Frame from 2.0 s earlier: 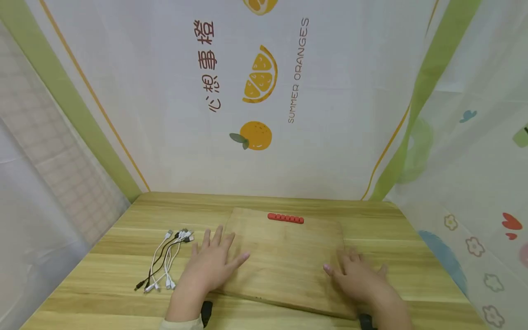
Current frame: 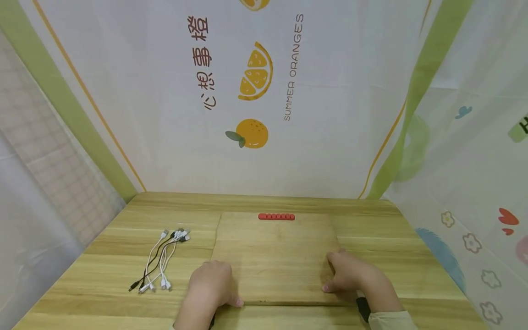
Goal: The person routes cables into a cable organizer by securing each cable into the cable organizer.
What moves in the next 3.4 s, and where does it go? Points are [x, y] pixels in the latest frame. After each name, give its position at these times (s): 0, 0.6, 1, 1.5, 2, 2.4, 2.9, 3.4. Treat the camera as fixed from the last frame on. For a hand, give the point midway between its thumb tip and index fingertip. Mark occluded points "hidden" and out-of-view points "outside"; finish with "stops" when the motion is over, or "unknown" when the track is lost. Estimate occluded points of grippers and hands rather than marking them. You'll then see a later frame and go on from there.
left hand: [229, 298] [228, 299] [228, 296] [227, 294] [228, 292] [224, 273] [214, 267] [196, 269]
right hand: [321, 279] [323, 283] [322, 282] [322, 281] [323, 273] [315, 268] [288, 262] [238, 252]

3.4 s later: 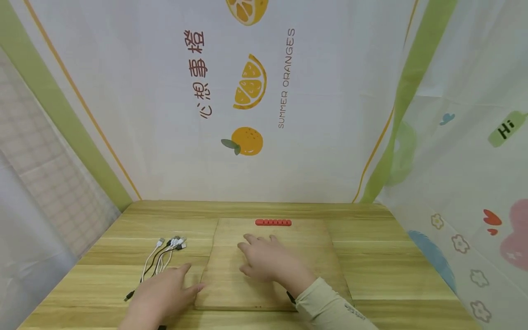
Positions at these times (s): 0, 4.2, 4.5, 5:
short black cable: [155, 268] [172, 269] [182, 269] [198, 265]
left hand: [193, 277] [150, 305] [165, 303] [183, 298]
right hand: [235, 258] [191, 237] [201, 233] [207, 239]

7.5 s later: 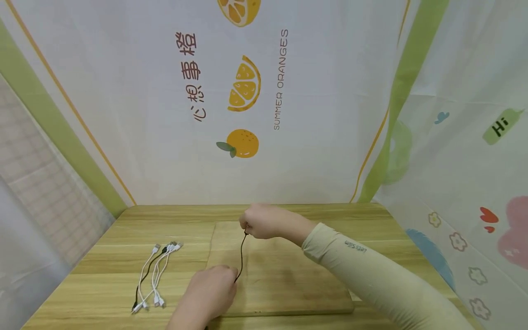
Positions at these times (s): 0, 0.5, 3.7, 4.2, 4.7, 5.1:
short black cable: [242, 257] [245, 240] [260, 231] [259, 231] [261, 232] [261, 236]
left hand: [229, 285] [238, 276] unknown
right hand: [245, 233] [252, 219] [259, 217] [258, 223] stops

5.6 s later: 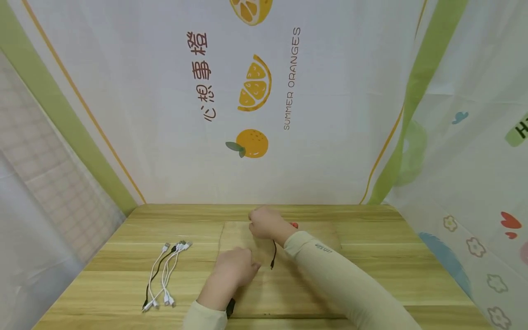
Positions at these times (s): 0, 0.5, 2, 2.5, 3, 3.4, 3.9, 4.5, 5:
short white cable: [170, 270] [170, 270] [172, 265] [170, 268] [171, 267] [172, 260] [171, 257] [191, 254] [197, 252]
left hand: [249, 270] [220, 272] [164, 304] [153, 298] [153, 303] [158, 286] [155, 275] [176, 271] [183, 273]
right hand: [246, 223] [221, 232] [191, 258] [188, 263] [191, 266] [188, 264] [185, 261] [204, 252] [210, 247]

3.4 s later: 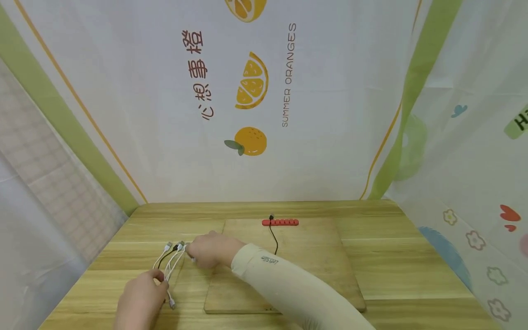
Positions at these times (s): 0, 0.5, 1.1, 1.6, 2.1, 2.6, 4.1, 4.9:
short white cable: [174, 258] [173, 255] [193, 252] [199, 250] [217, 253] [234, 243] [276, 230] [276, 232]
left hand: [161, 284] [157, 273] [178, 269] [185, 271] [201, 274] [222, 266] [273, 260] [272, 262]
right hand: [190, 262] [187, 259] [206, 249] [211, 245] [226, 237] [239, 223] [270, 214] [272, 215]

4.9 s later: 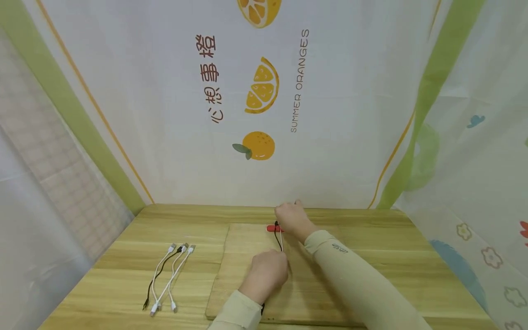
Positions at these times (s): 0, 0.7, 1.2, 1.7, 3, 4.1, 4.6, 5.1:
left hand: [276, 269] [280, 268] [281, 268] [281, 278] [266, 281] [211, 275] [173, 288] [170, 304]
right hand: [277, 221] [276, 225] [283, 229] [281, 229] [261, 223] [223, 240] [197, 252] [184, 263]

